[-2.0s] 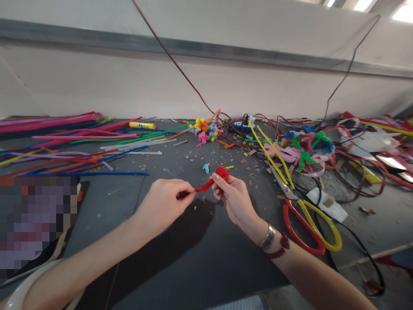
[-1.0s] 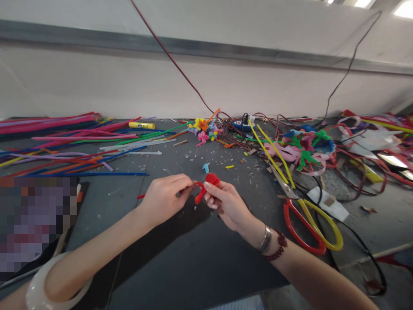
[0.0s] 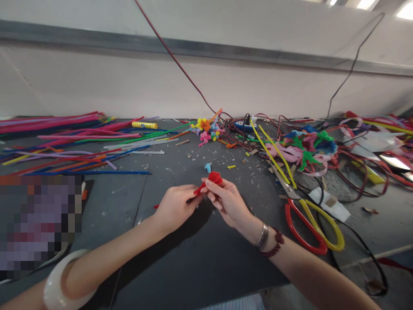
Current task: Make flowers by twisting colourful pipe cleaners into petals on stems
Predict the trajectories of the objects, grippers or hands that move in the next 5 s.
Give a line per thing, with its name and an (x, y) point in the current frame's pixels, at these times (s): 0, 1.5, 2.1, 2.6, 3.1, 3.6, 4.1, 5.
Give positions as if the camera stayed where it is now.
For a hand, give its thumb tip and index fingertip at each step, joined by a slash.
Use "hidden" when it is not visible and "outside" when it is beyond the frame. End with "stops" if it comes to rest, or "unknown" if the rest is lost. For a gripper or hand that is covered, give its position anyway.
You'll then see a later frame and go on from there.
left hand: (204, 195)/(204, 201) (207, 208)/(214, 203) (194, 190)/(200, 187) (201, 196)/(202, 202) (197, 194)/(197, 195) (201, 213)/(205, 216) (187, 194)/(188, 199) (208, 195)/(209, 195)
right hand: (207, 182)/(203, 183) (210, 181)/(208, 185) (212, 178)/(208, 181) (210, 180)/(203, 182) (209, 182)/(207, 185) (209, 182)/(205, 185) (214, 177)/(211, 180) (213, 179)/(210, 183)

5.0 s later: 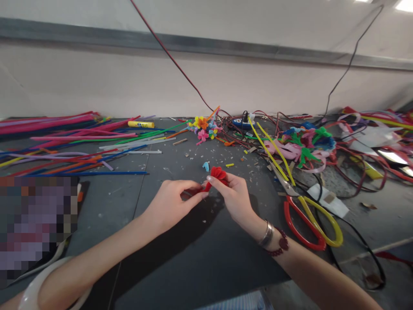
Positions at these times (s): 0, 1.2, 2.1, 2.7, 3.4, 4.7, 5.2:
red pipe cleaner flower: (216, 176) (212, 173) (206, 180) (203, 184) (202, 185) (207, 199) (206, 196)
left hand: (206, 195)/(207, 195) (212, 201)/(213, 211) (206, 199)/(212, 201) (201, 194)/(204, 197) (203, 193)/(204, 198) (202, 198)/(198, 213) (202, 196)/(199, 210)
right hand: (211, 178)/(208, 183) (208, 180)/(205, 188) (205, 189)/(202, 188) (204, 191)/(205, 191) (209, 184)/(208, 181) (210, 191)/(204, 193) (209, 190)/(206, 188)

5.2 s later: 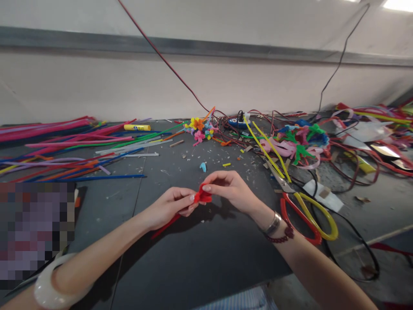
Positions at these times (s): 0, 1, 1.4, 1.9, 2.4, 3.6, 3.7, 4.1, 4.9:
red pipe cleaner flower: (202, 196) (202, 191) (204, 192) (202, 187) (202, 191) (198, 186) (198, 184) (194, 187) (191, 178)
left hand: (198, 196)/(196, 210) (197, 192)/(196, 205) (198, 195)/(197, 205) (197, 191)/(196, 201) (197, 190)/(198, 200) (196, 188)/(200, 188) (196, 188)/(200, 190) (196, 189)/(196, 195) (191, 184)/(195, 184)
right hand: (205, 190)/(201, 189) (205, 183)/(208, 187) (206, 181)/(207, 175) (204, 183)/(207, 188) (203, 180)/(209, 190) (203, 184)/(207, 192) (203, 184)/(207, 191) (200, 188)/(201, 194) (200, 182)/(196, 199)

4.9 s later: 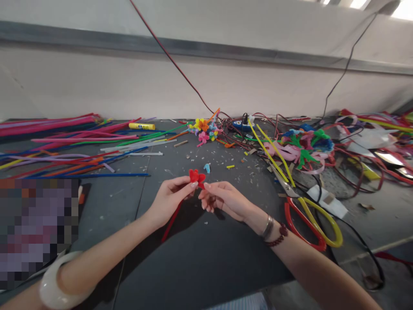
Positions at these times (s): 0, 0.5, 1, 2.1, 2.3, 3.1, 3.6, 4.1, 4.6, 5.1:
red pipe cleaner flower: (197, 179) (202, 183) (206, 192) (203, 184) (204, 187) (206, 200) (204, 186) (204, 194) (202, 183) (201, 186)
left hand: (197, 185)/(201, 185) (199, 187)/(202, 186) (203, 198)/(205, 199) (198, 191)/(202, 192) (200, 192)/(202, 190) (204, 206)/(202, 210) (199, 195)/(198, 190) (202, 199)/(202, 198) (199, 191)/(199, 187) (201, 195)/(200, 187)
right hand: (206, 183)/(201, 200) (209, 187)/(211, 192) (211, 188)/(209, 199) (212, 188)/(211, 199) (212, 186)/(215, 197) (212, 196)/(214, 206) (213, 188)/(212, 201) (211, 189)/(213, 202) (210, 186)/(209, 196) (210, 185)/(211, 194)

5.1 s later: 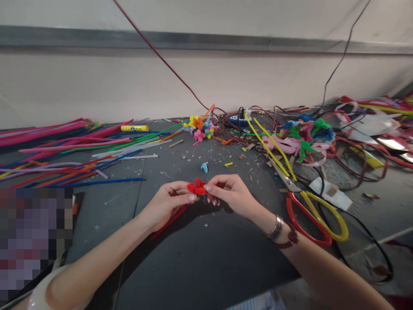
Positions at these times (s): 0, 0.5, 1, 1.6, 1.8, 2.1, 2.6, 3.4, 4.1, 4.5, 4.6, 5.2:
red pipe cleaner flower: (197, 189) (198, 195) (199, 186) (196, 189) (196, 188) (196, 185) (197, 193) (199, 205) (196, 196) (197, 194) (196, 193) (201, 203)
left hand: (198, 198)/(197, 189) (198, 205)/(196, 201) (196, 195)/(197, 190) (194, 194)/(193, 191) (195, 194)/(192, 191) (196, 193)/(197, 188) (200, 203)/(205, 203) (200, 211)/(203, 218) (191, 202)/(197, 205) (193, 201)/(198, 205) (193, 200)/(197, 207) (198, 207)/(204, 211)
right hand: (206, 187)/(207, 196) (205, 190)/(209, 198) (204, 187)/(205, 198) (205, 191)/(209, 198) (204, 191)/(209, 197) (205, 188)/(207, 193) (204, 191)/(205, 196) (206, 203)/(210, 212) (201, 199)/(205, 211) (200, 201)/(202, 207) (199, 201)/(201, 206) (207, 183)/(207, 199)

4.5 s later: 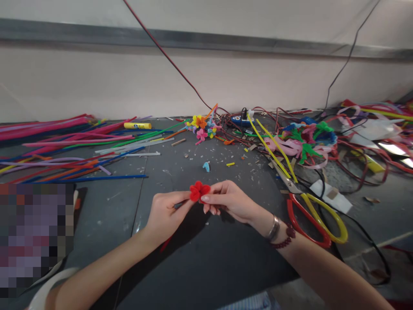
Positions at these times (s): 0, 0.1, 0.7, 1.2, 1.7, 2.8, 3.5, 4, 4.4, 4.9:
red pipe cleaner flower: (199, 192) (199, 191) (204, 201) (205, 209) (204, 201) (212, 226) (211, 223) (210, 220) stops
left hand: (195, 199)/(200, 203) (195, 198)/(199, 205) (201, 206)/(207, 209) (205, 215)/(208, 219) (204, 209)/(209, 207) (210, 232)/(208, 243) (210, 230)/(210, 240) (209, 225)/(210, 235) (210, 225)/(211, 235) (210, 224)/(212, 227)
right hand: (203, 199)/(204, 205) (202, 199)/(204, 204) (211, 182)/(210, 198) (207, 196)/(210, 204) (209, 193)/(216, 200) (207, 212)/(206, 215) (207, 215)/(205, 215) (210, 215)/(211, 211) (211, 216)/(211, 212) (211, 211)/(210, 209)

